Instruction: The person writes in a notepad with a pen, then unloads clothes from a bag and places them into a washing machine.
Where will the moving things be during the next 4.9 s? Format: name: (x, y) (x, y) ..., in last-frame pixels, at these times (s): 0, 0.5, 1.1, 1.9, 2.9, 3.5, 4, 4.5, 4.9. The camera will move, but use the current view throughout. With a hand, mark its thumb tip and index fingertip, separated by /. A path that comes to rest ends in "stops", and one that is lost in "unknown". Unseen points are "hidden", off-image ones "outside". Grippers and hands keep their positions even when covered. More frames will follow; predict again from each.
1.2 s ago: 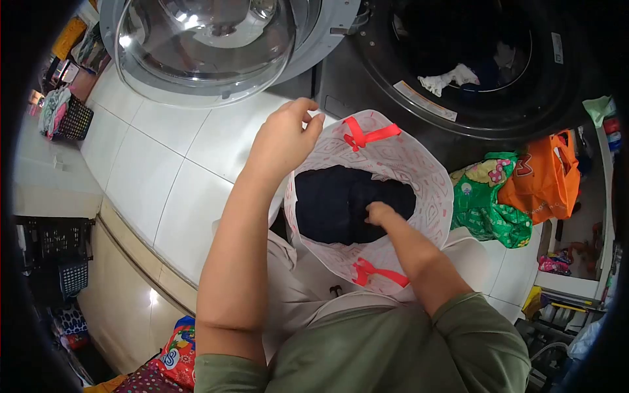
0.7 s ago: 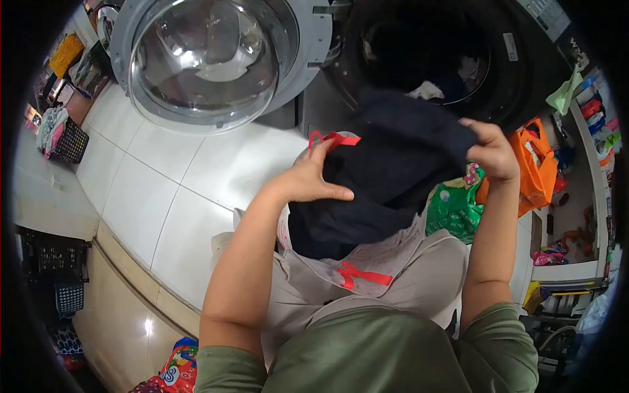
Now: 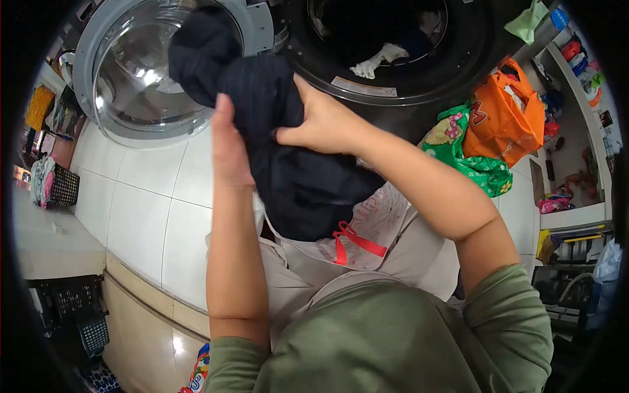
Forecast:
black garment: (280, 142) (381, 8) hidden hidden hidden hidden hidden hidden hidden
dark navy garment with small white logo: hidden (310, 191) (303, 200) (273, 169) (317, 208) hidden hidden hidden hidden
navy blue shorts: hidden hidden hidden hidden hidden (301, 190) (307, 201) (298, 93) (279, 90)
left hand: (209, 95)/(253, 78) (220, 104)/(235, 116) (239, 112)/(241, 119) (291, 156)/(274, 123) (305, 145)/(289, 141) (258, 120)/(254, 121) (254, 131)/(249, 132) (317, 156)/(305, 120) (253, 115)/(275, 98)
right hand: (281, 142)/(275, 81) outside/(418, 0) (305, 211)/(312, 189) (292, 141)/(294, 142) (324, 194)/(318, 177) (310, 140)/(308, 140) (322, 209)/(318, 203) (298, 1)/outside (326, 156)/(329, 87)

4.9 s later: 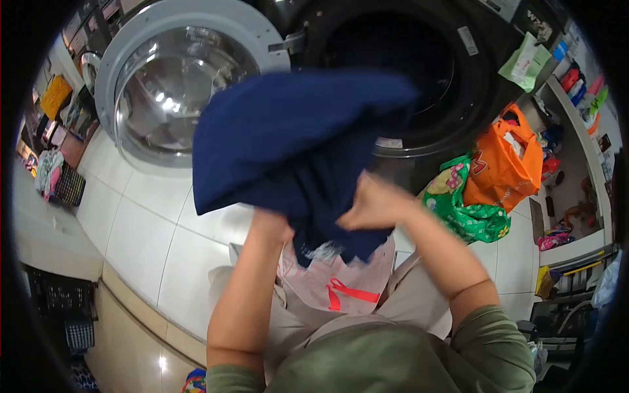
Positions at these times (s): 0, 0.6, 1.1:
navy blue shorts: (300, 152) (376, 64) hidden
left hand: (272, 168)/(293, 153) (288, 202)/(273, 190) (277, 197)/(265, 185)
right hand: (337, 213)/(343, 149) (390, 65)/(403, 57) (394, 69)/(388, 50)

